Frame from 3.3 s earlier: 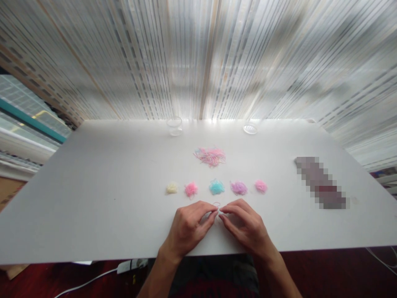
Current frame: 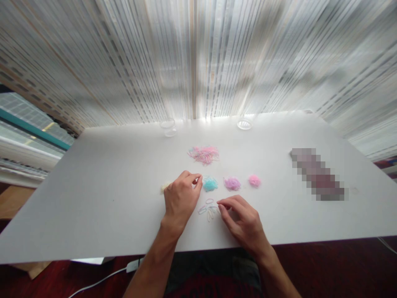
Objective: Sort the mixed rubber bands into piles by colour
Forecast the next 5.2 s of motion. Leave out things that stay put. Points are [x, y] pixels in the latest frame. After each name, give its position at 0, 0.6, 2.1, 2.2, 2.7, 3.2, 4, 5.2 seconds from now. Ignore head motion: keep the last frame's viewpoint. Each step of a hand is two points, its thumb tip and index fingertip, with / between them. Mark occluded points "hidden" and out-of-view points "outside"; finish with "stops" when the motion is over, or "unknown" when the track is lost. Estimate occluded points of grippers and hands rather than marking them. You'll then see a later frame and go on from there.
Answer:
left hand: [198, 177]/[201, 178] [198, 189]/[202, 186] [205, 210]/[207, 209] stops
right hand: [222, 205]/[217, 206] [223, 206]/[218, 206] [216, 210]/[212, 209] [217, 210]/[213, 209] [216, 211]/[211, 210] [216, 213]/[210, 209] [216, 212]/[211, 209] [216, 210]/[214, 209]

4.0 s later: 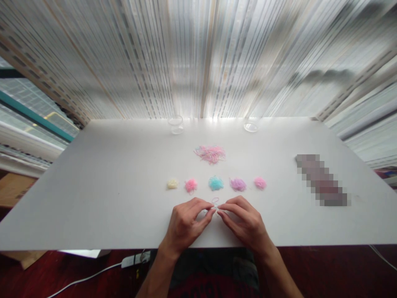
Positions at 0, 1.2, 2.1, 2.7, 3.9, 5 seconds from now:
turquoise rubber band: [216, 209] [216, 207] [218, 207] [218, 206] [214, 177] hidden
left hand: [213, 210]/[215, 210] [212, 210]/[217, 208] [213, 210]/[215, 209] [212, 209]/[215, 209] [211, 176]/[211, 179] [208, 207]/[210, 202]

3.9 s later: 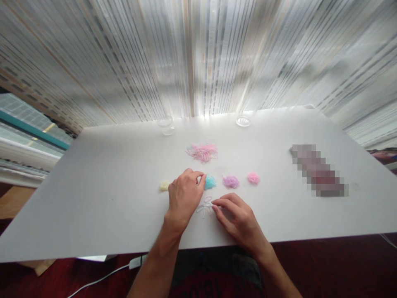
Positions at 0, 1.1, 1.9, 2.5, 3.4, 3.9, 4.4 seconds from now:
left hand: [202, 175]/[203, 178] [200, 207]/[202, 201] [201, 204]/[204, 204] [203, 209]/[206, 208] [204, 210]/[206, 206] [204, 210]/[207, 210] [205, 211]/[208, 209]

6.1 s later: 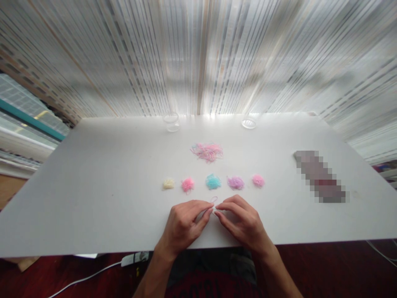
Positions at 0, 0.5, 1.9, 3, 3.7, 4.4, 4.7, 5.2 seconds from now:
turquoise rubber band: [214, 208] [215, 208] [214, 208] [212, 177] hidden hidden hidden hidden
left hand: [210, 211]/[215, 207] [211, 211]/[215, 209] [210, 209]/[212, 210] [210, 175]/[210, 176] [201, 207]/[206, 204] [204, 209]/[206, 209] [204, 208]/[206, 209] [207, 210]/[210, 210]
right hand: [219, 211]/[216, 209] [221, 210]/[217, 209] [223, 207]/[219, 209] [225, 204]/[219, 204] [225, 205]/[218, 202] [221, 207]/[215, 205] [220, 208]/[215, 204] [217, 209]/[214, 209]

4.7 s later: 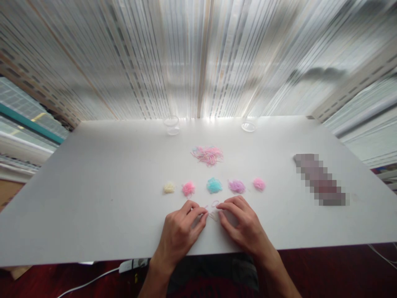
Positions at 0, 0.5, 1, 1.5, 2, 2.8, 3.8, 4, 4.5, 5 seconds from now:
left hand: [204, 213]/[207, 214] [208, 214]/[211, 215] [216, 218]/[212, 203] [210, 215]/[210, 206] [203, 212]/[210, 207] [204, 213]/[209, 206] [207, 214]/[210, 215] stops

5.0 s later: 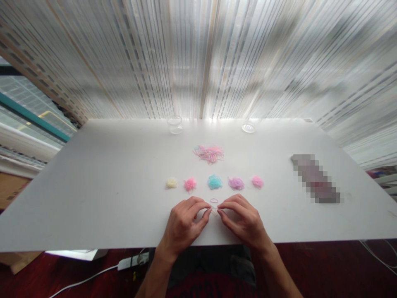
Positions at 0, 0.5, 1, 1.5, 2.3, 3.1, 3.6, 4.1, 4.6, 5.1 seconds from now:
bright pink rubber band: [213, 208] [212, 208] [188, 187] hidden hidden hidden hidden hidden hidden hidden
purple rubber band: hidden hidden [207, 204] [218, 205] [238, 183] hidden hidden hidden hidden hidden
pale pink rubber band: hidden hidden hidden hidden [212, 209] [212, 209] [212, 209] [213, 209] [213, 209] [221, 203]
pale yellow rubber band: hidden hidden hidden hidden [224, 210] [217, 211] [213, 211] stops
left hand: [209, 209]/[211, 208] [208, 208]/[210, 208] [185, 189]/[185, 187] [213, 207]/[216, 205] [209, 207]/[213, 203] [201, 205]/[204, 201] [208, 209]/[210, 209] stops
right hand: [221, 209]/[217, 209] [222, 208]/[218, 208] [222, 206]/[218, 207] [222, 207]/[219, 204] [244, 184]/[243, 179] [219, 208]/[214, 204] [218, 211]/[214, 207] [219, 210]/[215, 210] [218, 211]/[214, 209] [226, 204]/[224, 204]

